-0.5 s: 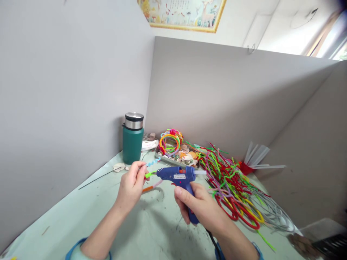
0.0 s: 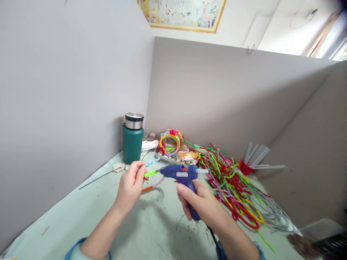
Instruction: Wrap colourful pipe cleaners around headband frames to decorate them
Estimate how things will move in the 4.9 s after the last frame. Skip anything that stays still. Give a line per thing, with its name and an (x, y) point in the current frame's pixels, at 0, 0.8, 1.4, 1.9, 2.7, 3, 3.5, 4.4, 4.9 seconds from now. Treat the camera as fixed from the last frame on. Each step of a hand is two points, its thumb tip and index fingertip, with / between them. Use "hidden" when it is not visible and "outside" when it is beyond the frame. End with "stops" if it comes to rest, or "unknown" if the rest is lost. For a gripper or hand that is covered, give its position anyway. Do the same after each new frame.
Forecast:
left hand: (145, 168)/(146, 167) (143, 166)/(143, 166) (140, 165)/(140, 166) (137, 163)/(136, 165) (138, 164)/(137, 166) (139, 164)/(138, 168) stops
right hand: (177, 185)/(184, 201) (179, 182)/(183, 195) (182, 181)/(181, 191) (182, 181)/(187, 193) (182, 180)/(187, 194) (178, 181)/(181, 195) (172, 183)/(174, 195) (174, 182)/(176, 194) (176, 181)/(177, 195)

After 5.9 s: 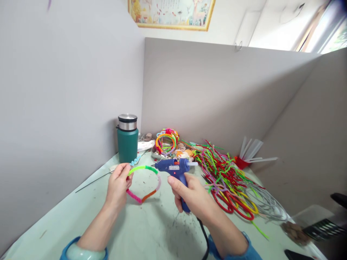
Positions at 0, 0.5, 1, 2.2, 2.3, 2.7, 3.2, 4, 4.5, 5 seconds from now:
blue hot glue gun: (177, 171) (171, 177) (173, 181) (174, 205) stops
light blue zigzag pipe cleaner: (136, 160) (136, 160) (136, 160) (136, 160) (136, 160) (149, 162) (147, 165) (148, 168) (148, 169) (150, 167)
left hand: (133, 165)/(131, 168) (133, 165)/(132, 168) (134, 165)/(133, 168) (137, 165)/(138, 169) (138, 166)/(138, 169) (137, 166)/(141, 165) (138, 167)/(140, 164) (141, 171)/(144, 163) (144, 174)/(146, 166) (143, 169)/(145, 167)
right hand: (169, 177)/(171, 189) (161, 187)/(169, 192) (169, 190)/(177, 190) (161, 161)/(159, 162) (148, 160)/(146, 157) (165, 160)/(166, 162) (159, 165)/(161, 168) (159, 166)/(162, 170) (159, 167)/(161, 170) (161, 164)/(159, 164)

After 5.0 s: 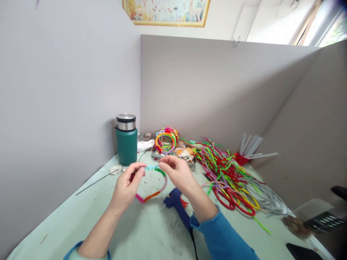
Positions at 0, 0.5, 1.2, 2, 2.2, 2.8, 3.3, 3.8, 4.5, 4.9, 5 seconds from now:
multicoloured pipe-cleaner-wrapped headband: (150, 184) (150, 184) (150, 184) (149, 184) (148, 184) (150, 180) (150, 181) (149, 184) (148, 187) (141, 177) (142, 178)
light blue zigzag pipe cleaner: (151, 168) (152, 168) (151, 168) (148, 167) (146, 167) (150, 164) (149, 165) (149, 167) (148, 170) (141, 160) (143, 161)
left hand: (143, 170)/(145, 167) (143, 169)/(144, 167) (143, 170)/(145, 168) (141, 168)/(143, 167) (140, 167)/(141, 167) (143, 171)/(140, 163) (140, 171)/(141, 167) (142, 173)/(146, 166) (144, 175)/(149, 171) (138, 169)/(134, 159) (137, 169)/(134, 159)
right hand: (162, 164)/(160, 164) (164, 166)/(159, 166) (162, 167)/(159, 168) (168, 162)/(163, 161) (177, 159)/(173, 155) (164, 173)/(165, 179) (162, 175)/(163, 182) (156, 172)/(154, 167) (155, 171)/(154, 173) (153, 172)/(158, 160) (156, 171)/(158, 162)

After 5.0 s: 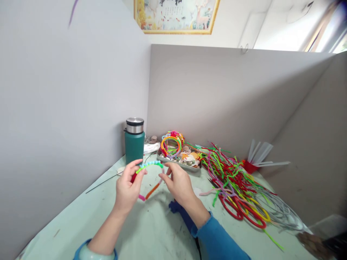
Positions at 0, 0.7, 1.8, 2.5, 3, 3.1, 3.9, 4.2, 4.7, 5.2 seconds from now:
multicoloured pipe-cleaner-wrapped headband: (149, 180) (154, 172) (157, 168) (159, 175) (156, 175) (157, 175) (157, 176) (156, 180) (158, 182) (158, 183)
light blue zigzag pipe cleaner: (151, 163) (151, 162) (160, 158) (161, 168) (164, 161) (164, 161) (161, 167) (162, 172) (160, 170) (159, 171)
left hand: (144, 171)/(141, 161) (156, 176)/(158, 171) (159, 179)/(162, 175) (148, 174)/(152, 171) (143, 168)/(149, 167) (145, 168)/(149, 169) (149, 173)/(151, 166) (149, 173)/(153, 166) (153, 175)/(157, 168) (154, 175)/(159, 169)
right hand: (162, 174)/(164, 165) (156, 180)/(160, 184) (157, 180)/(155, 184) (170, 172)/(167, 173) (170, 172)/(170, 180) (170, 172)/(169, 178) (169, 175)/(168, 172) (166, 183)/(162, 166) (165, 172)/(161, 171) (164, 173)/(160, 173)

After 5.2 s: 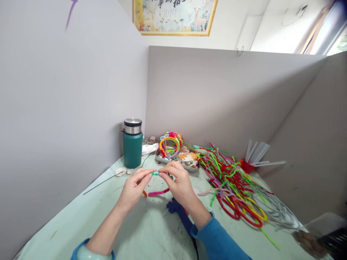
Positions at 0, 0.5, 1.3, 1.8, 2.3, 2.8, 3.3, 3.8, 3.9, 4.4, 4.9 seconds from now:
blue hot glue gun: (179, 210) (179, 210) (179, 210) (179, 210) (179, 209) (128, 200) (111, 199) (106, 194) stops
multicoloured pipe-cleaner-wrapped headband: (155, 183) (154, 183) (150, 180) (153, 178) (143, 170) (93, 151) (123, 157) (167, 179) (168, 182) (170, 184) (168, 186)
light blue zigzag pipe cleaner: (156, 171) (155, 173) (152, 170) (157, 167) (147, 157) (94, 133) (126, 140) (171, 161) (173, 165) (172, 171) (169, 173)
left hand: (151, 175)/(156, 169) (152, 175)/(155, 173) (142, 171)/(144, 171) (144, 171)/(148, 170) (133, 167)/(134, 172) (72, 156)/(75, 159) (109, 156)/(112, 162) (158, 166)/(161, 170) (159, 168)/(162, 172) (162, 176)/(167, 169) (162, 177)/(167, 170)
right hand: (162, 173)/(157, 173) (159, 175)/(155, 174) (162, 175)/(162, 173) (167, 173)/(166, 171) (179, 222)/(186, 212) (135, 210)/(136, 196) (114, 208)/(121, 196) (187, 177)/(182, 176) (182, 180)/(177, 181) (180, 183)/(180, 174) (181, 183)/(176, 174)

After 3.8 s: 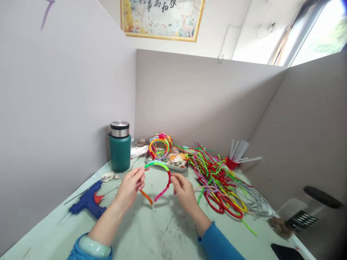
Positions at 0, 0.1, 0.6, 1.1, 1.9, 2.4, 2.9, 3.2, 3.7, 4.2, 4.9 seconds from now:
multicoloured pipe-cleaner-wrapped headband: (155, 181) (156, 183) (157, 185) (156, 188) (157, 190) (158, 191) (157, 188) (159, 190) (160, 194) (161, 194) (159, 196)
light blue zigzag pipe cleaner: (158, 162) (161, 167) (160, 173) (157, 174) (158, 172) (159, 173) (155, 172) (152, 176) (155, 176) (156, 173) (158, 174)
left hand: (146, 168)/(149, 172) (147, 170)/(150, 174) (150, 177)/(155, 171) (149, 179)/(154, 171) (152, 178)/(154, 167) (151, 179)/(154, 167) (150, 177)/(153, 166) (152, 183)/(165, 172) (154, 182)/(165, 174) (152, 183)/(166, 175) (156, 184)/(161, 179)
right hand: (174, 177)/(170, 177) (169, 180)/(165, 182) (167, 184)/(167, 174) (168, 184)/(163, 175) (168, 175)/(167, 182) (168, 175)/(167, 181) (165, 178)/(162, 177) (163, 181)/(160, 180) (164, 178)/(166, 172) (167, 176)/(168, 169) (163, 181)/(163, 174)

